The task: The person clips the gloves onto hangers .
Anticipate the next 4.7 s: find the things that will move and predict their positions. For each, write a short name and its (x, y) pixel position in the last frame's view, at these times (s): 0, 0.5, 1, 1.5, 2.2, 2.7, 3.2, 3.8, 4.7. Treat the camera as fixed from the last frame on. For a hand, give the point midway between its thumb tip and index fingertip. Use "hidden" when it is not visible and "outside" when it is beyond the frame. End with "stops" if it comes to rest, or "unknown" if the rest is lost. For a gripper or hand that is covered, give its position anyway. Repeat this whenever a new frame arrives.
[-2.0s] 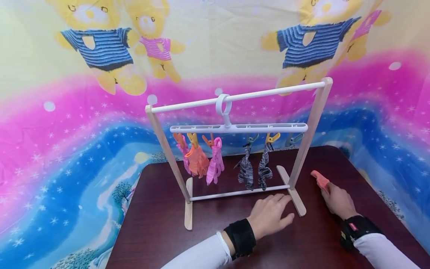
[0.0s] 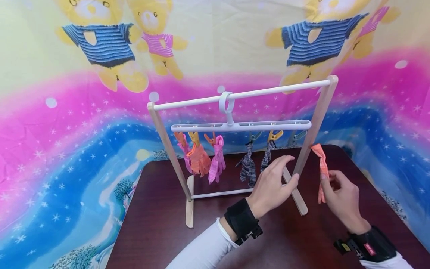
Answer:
orange glove: (323, 169) (316, 172) (308, 174) (307, 177) stops
white clip hanger: (241, 126) (241, 126) (241, 126) (241, 126) (242, 128) (244, 129) (242, 130) (235, 130) (233, 130)
left hand: (299, 166) (301, 157) (301, 153) (300, 143) (303, 142) (311, 146) (307, 151) (300, 153) (296, 150)
right hand: (326, 176) (320, 179) (310, 181) (308, 183) (307, 182) (306, 182) (306, 183) (307, 183) (310, 187)

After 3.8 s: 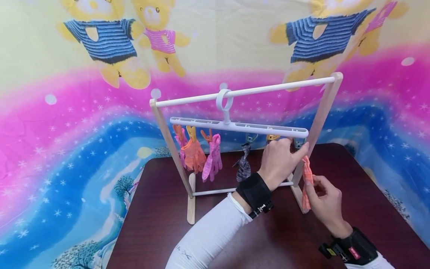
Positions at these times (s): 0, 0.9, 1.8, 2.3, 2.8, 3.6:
orange glove: (308, 178) (309, 177) (304, 179) (299, 178) (296, 175) (296, 173)
right hand: (309, 182) (313, 185) (309, 187) (300, 185) (293, 182) (293, 180)

